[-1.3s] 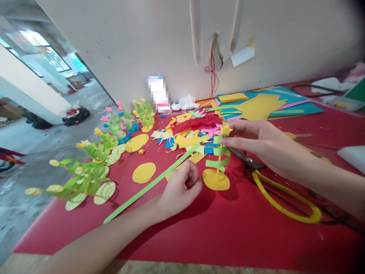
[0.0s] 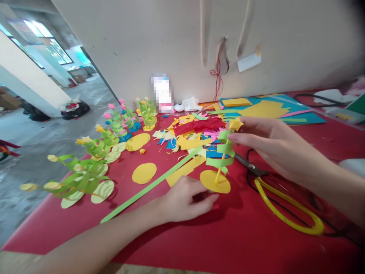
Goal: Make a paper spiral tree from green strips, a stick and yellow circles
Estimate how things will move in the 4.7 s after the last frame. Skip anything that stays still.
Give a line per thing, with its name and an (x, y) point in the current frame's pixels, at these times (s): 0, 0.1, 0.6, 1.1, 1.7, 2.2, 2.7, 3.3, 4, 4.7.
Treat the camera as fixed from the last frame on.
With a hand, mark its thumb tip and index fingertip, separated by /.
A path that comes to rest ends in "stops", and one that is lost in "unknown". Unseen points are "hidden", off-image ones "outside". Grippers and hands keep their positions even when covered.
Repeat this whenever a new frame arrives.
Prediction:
green paper spiral tree with yellow star and base: (222, 157) (222, 158) (221, 158) (221, 150) (222, 149) (222, 150) (221, 149) (228, 145) (226, 151) (227, 154)
left hand: (214, 198)/(215, 202) (214, 201)/(216, 204) (209, 193)/(209, 206) (205, 179)/(207, 195) (205, 178)/(207, 194) (205, 178)/(207, 194) (204, 177)/(209, 193) (203, 174)/(206, 191) (203, 172)/(203, 188) (204, 179)/(208, 190)

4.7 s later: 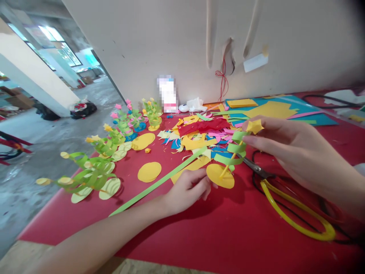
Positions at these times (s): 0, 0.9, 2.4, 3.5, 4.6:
left hand: (209, 179)/(213, 190) (208, 180)/(211, 192) (219, 191)/(217, 209) (217, 190)/(218, 208) (217, 187)/(220, 204)

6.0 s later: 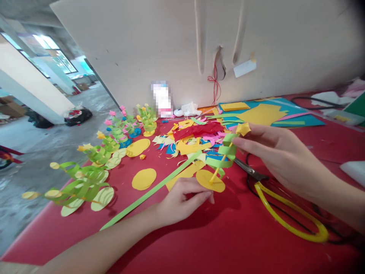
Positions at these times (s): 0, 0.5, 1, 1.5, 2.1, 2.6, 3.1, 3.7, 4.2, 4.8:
left hand: (210, 192)/(214, 205) (211, 193)/(216, 201) (210, 194)/(216, 201) (210, 194)/(219, 197) (210, 194)/(220, 196) (210, 195)/(215, 203) (211, 196)/(208, 214) (211, 194)/(214, 206) (210, 195)/(219, 207) (210, 195)/(219, 206)

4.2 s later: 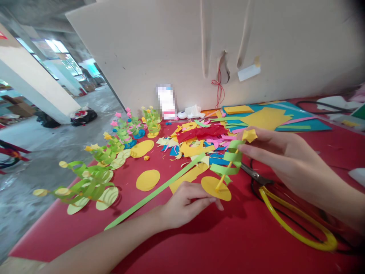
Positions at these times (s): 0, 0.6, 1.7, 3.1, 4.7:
green paper spiral tree with yellow star and base: (228, 165) (230, 165) (234, 166) (228, 181) (238, 167)
left hand: (215, 198)/(224, 210) (215, 198)/(223, 210) (209, 191)/(202, 180) (217, 202)/(208, 193) unknown
right hand: (239, 149)/(239, 150) (241, 150)/(242, 151) (245, 148)/(245, 149) (234, 163)/(236, 166) (252, 145)/(248, 145)

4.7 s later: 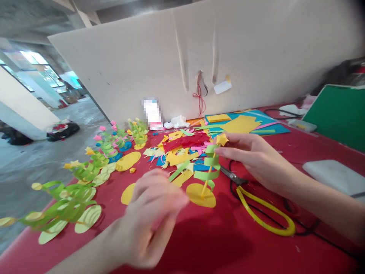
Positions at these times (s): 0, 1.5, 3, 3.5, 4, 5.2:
green paper spiral tree with yellow star and base: (209, 172) (205, 195) (205, 194) (204, 194) (204, 192) (206, 189)
right hand: (217, 152)/(216, 152) (210, 174)/(211, 174) (208, 173)/(213, 173) (208, 173)/(210, 175) (208, 172)/(209, 173) (214, 169)/(212, 169)

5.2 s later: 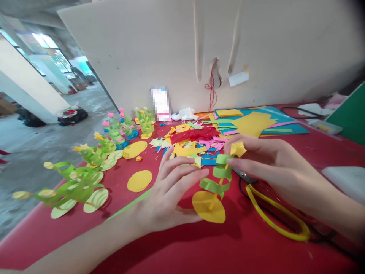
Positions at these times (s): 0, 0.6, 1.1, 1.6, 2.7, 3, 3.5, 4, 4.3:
green paper spiral tree with yellow star and base: (220, 183) (237, 155) (235, 168) (229, 168) (225, 172) (224, 178) (227, 164) (205, 183) (209, 186)
left hand: (209, 210)/(207, 173) (207, 221)/(192, 190) (196, 196)/(204, 179) (197, 196)/(201, 181) unknown
right hand: (231, 164)/(228, 163) (255, 149)/(255, 142) (265, 177)/(260, 172) (256, 174)/(248, 170) (237, 171)/(240, 163) (233, 181)/(236, 175) (238, 162)/(240, 158) (211, 174)/(210, 170) (214, 176)/(211, 172)

